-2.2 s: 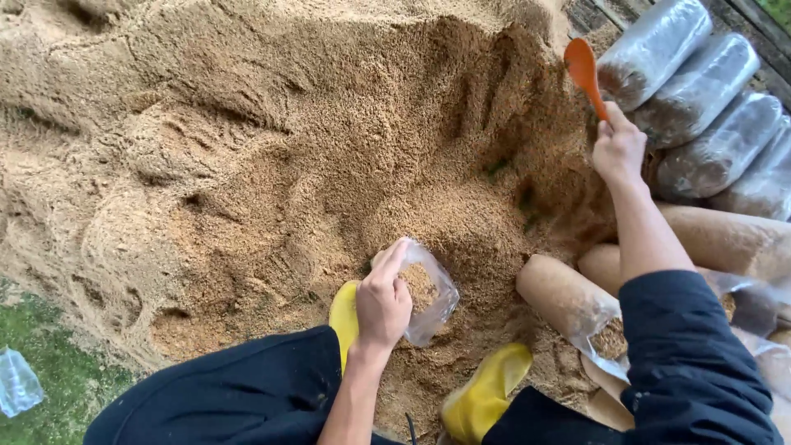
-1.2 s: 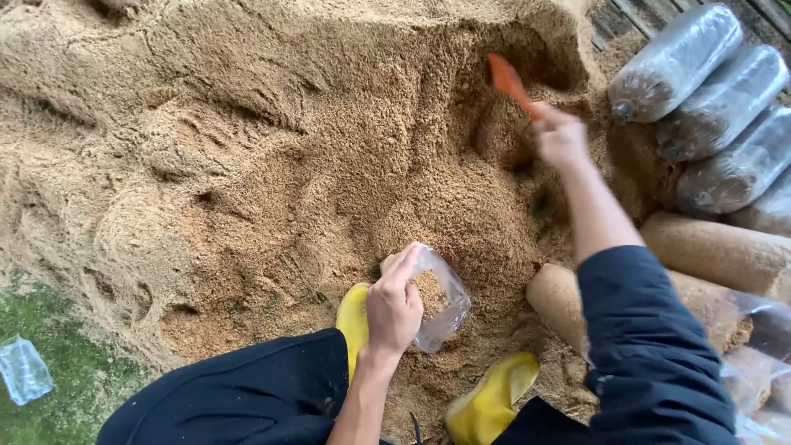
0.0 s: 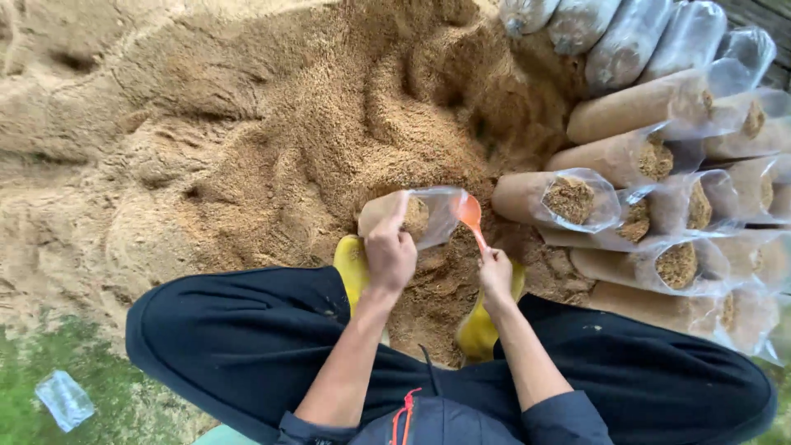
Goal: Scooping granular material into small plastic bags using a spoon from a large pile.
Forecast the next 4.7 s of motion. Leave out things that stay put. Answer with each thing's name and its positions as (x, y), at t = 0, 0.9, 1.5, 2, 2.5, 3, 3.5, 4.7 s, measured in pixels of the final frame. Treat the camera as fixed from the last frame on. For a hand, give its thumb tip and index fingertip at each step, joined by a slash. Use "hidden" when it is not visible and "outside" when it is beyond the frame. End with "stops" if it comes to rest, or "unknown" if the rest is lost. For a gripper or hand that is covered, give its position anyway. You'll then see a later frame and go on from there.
orange plastic spoon: (473, 221) (470, 207) (469, 218) (474, 231) (466, 212) (461, 208) (469, 236) (479, 191)
open clear plastic bag of sawdust: (410, 218) (427, 233) (418, 221) (419, 218) (419, 219) (420, 220) (421, 216) (414, 216)
left hand: (399, 231)/(407, 194) (396, 238)/(413, 203) (399, 223)/(407, 180) (390, 225)/(398, 184) (391, 223)/(400, 182) (395, 221)/(402, 181) (394, 223)/(403, 182) (387, 220)/(393, 184)
right hand: (489, 248)/(481, 254) (483, 238)/(480, 233) (496, 258)/(489, 245) (491, 257)/(484, 255) (484, 239)/(477, 233) (485, 247)/(481, 237) (481, 266)/(474, 267) (493, 238)/(488, 229)

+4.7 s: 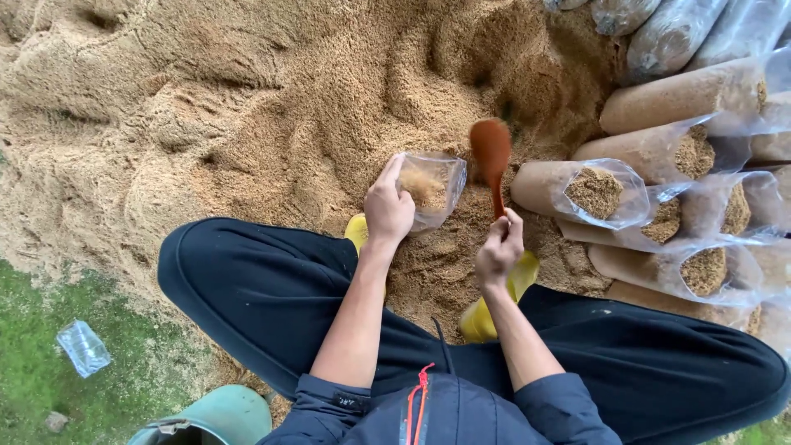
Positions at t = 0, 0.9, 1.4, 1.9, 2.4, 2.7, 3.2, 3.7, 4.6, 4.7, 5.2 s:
orange plastic spoon: (493, 168) (485, 168) (479, 183) (480, 209) (464, 193) (474, 168) (454, 146) (482, 168) (449, 152) (453, 152) (456, 189)
open clear plastic bag of sawdust: (424, 190) (424, 190) (427, 192) (429, 188) (425, 190) (409, 174) (394, 166) stops
left hand: (396, 193)/(404, 156) (393, 195)/(401, 154) (404, 192)/(410, 150) (401, 193)/(408, 153) (394, 194)/(406, 155) (378, 193)/(383, 148) (378, 187)/(371, 136) (378, 199)/(361, 151) (390, 189)/(380, 147) (390, 190)/(381, 149) (389, 186)/(385, 152)
right hand: (505, 218)/(500, 208) (505, 206)/(496, 200) (503, 225)/(497, 215) (497, 240)/(492, 238) (482, 215)/(475, 213) (492, 201)/(484, 197) (480, 188)/(472, 179) (493, 202)/(486, 199) (486, 195)/(478, 187) (489, 198)/(481, 188) (469, 218)/(464, 214)

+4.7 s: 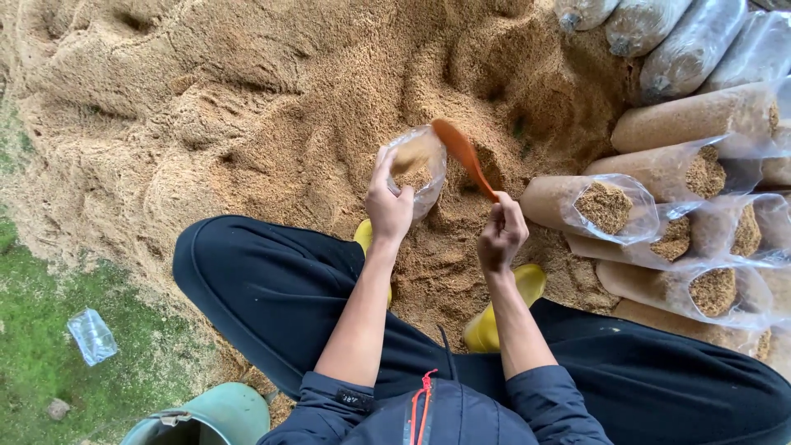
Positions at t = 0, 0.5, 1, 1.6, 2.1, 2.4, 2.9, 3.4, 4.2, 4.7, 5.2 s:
orange plastic spoon: (465, 156) (463, 195) (480, 163) (503, 144) (459, 194) (474, 167) (464, 143) (447, 208) (467, 151) (478, 182) (477, 164)
left hand: (403, 189)/(396, 149) (402, 185)/(400, 152) (405, 171)/(399, 163) (400, 169)/(400, 160) (387, 159)/(394, 176) (389, 169)/(382, 164) (390, 170)/(385, 163) (392, 170)/(383, 162) (395, 172)/(387, 160) (392, 173)/(388, 162) (394, 172)/(396, 167)
right hand: (497, 202)/(490, 192) (474, 225)/(470, 220) (504, 198)/(492, 196) (517, 192)/(510, 183) (482, 221)/(474, 216) (502, 196)/(490, 197) (498, 182)/(498, 180) (466, 229)/(461, 227) (491, 181)/(495, 179) (488, 213)/(484, 207) (498, 196)/(488, 191)

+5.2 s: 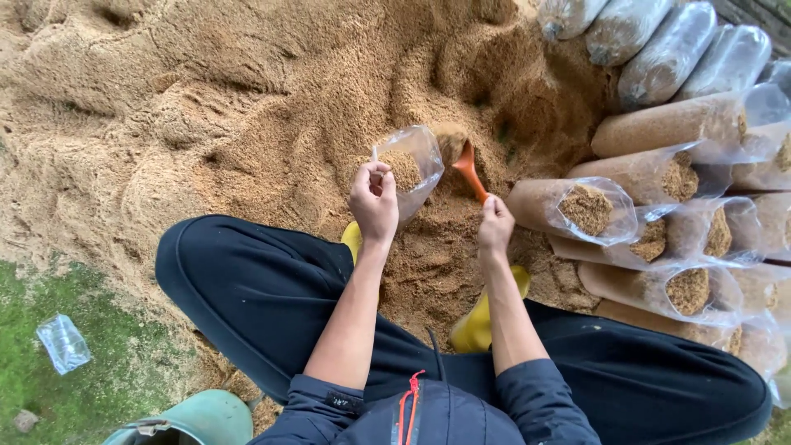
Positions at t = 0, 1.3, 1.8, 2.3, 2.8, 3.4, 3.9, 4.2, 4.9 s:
orange plastic spoon: (467, 167) (453, 185) (475, 142) (490, 181) (465, 195) (468, 165) (492, 131) (485, 183) (448, 194)
left hand: (388, 174)/(389, 169) (390, 173)/(390, 168) (393, 174)/(391, 167) (391, 174)/(390, 166) (389, 176)/(387, 169) (378, 165)/(383, 181) (344, 167)/(375, 177) (351, 173)/(368, 173) (352, 145)/(371, 147)
right hand: (488, 199)/(479, 194) (479, 210)/(471, 207) (500, 173)/(500, 169) (494, 214)/(489, 205) (475, 226)/(471, 219) (499, 190)/(489, 188) (513, 177)/(506, 169) (494, 212)/(485, 207) (465, 216)/(463, 212)

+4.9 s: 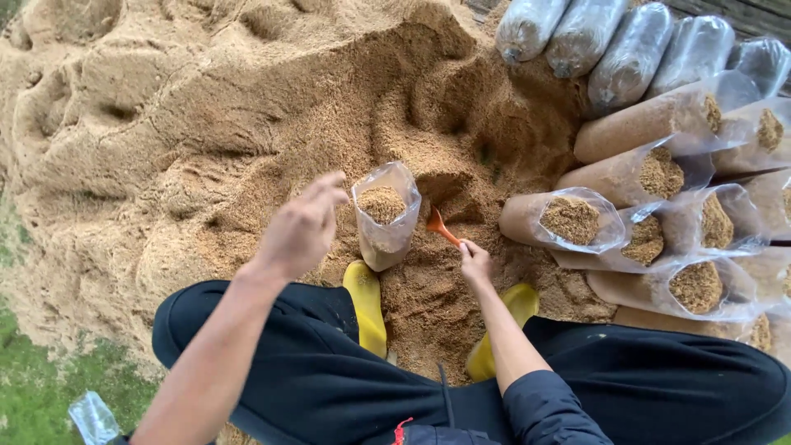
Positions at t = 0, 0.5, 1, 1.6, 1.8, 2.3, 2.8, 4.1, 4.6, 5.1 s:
orange plastic spoon: (439, 226) (456, 199) (461, 174) (439, 214) (446, 226) (450, 232) (464, 191) (440, 215) (433, 186) (452, 215)
left hand: (325, 205)/(343, 204) (364, 250)/(382, 225) (363, 243)/(368, 244) (386, 224)/(370, 192) (388, 225)/(368, 221) (375, 243)/(364, 233) (369, 238)/(369, 234) (369, 234)/(363, 222) (370, 230)/(365, 218) (369, 228)/(363, 215)
right hand: (458, 246)/(456, 241) (491, 228)/(481, 224) (491, 210)/(484, 204) (459, 249)/(452, 241) (468, 244)/(462, 239) (471, 255)/(467, 251) (497, 220)/(485, 215) (464, 234)/(458, 233) (458, 205)/(464, 201) (473, 243)/(465, 245)

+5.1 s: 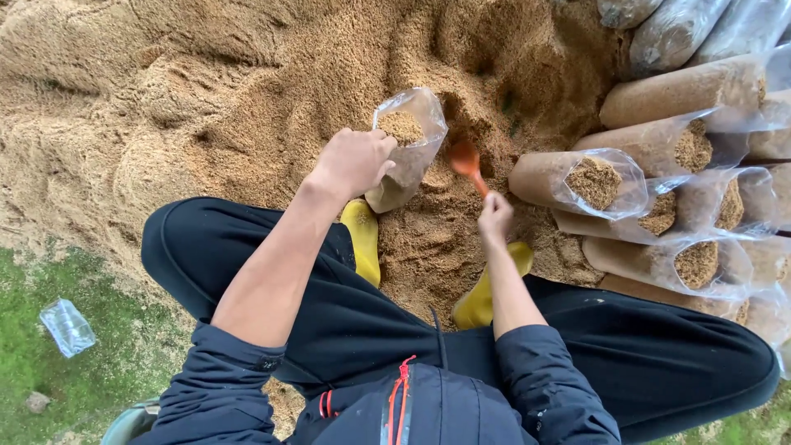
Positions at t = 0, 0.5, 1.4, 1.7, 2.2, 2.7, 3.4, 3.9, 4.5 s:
orange plastic spoon: (470, 167) (455, 160) (492, 128) (457, 145) (478, 115) (462, 104) (410, 127) (453, 167) (455, 123)
open clear plastic bag of sawdust: (405, 143) (405, 147) (405, 146) (405, 143) (381, 109) (367, 129) (370, 149) (365, 155) (375, 155)
left hand: (387, 166)/(382, 151) (388, 168)/(383, 153) (380, 161)/(377, 158) (386, 154)/(384, 155) (371, 152)/(380, 158) (371, 159)/(373, 166) (374, 193)/(372, 178) (351, 184)/(347, 181) (358, 178)/(357, 186)
right hand: (486, 198)/(478, 199) (479, 182)/(470, 182) (504, 157)/(496, 158) (473, 171)/(468, 166) (504, 147)/(494, 141) (496, 129)/(487, 129) (451, 146)/(455, 141) (463, 195)/(462, 192) (486, 142)/(479, 148)

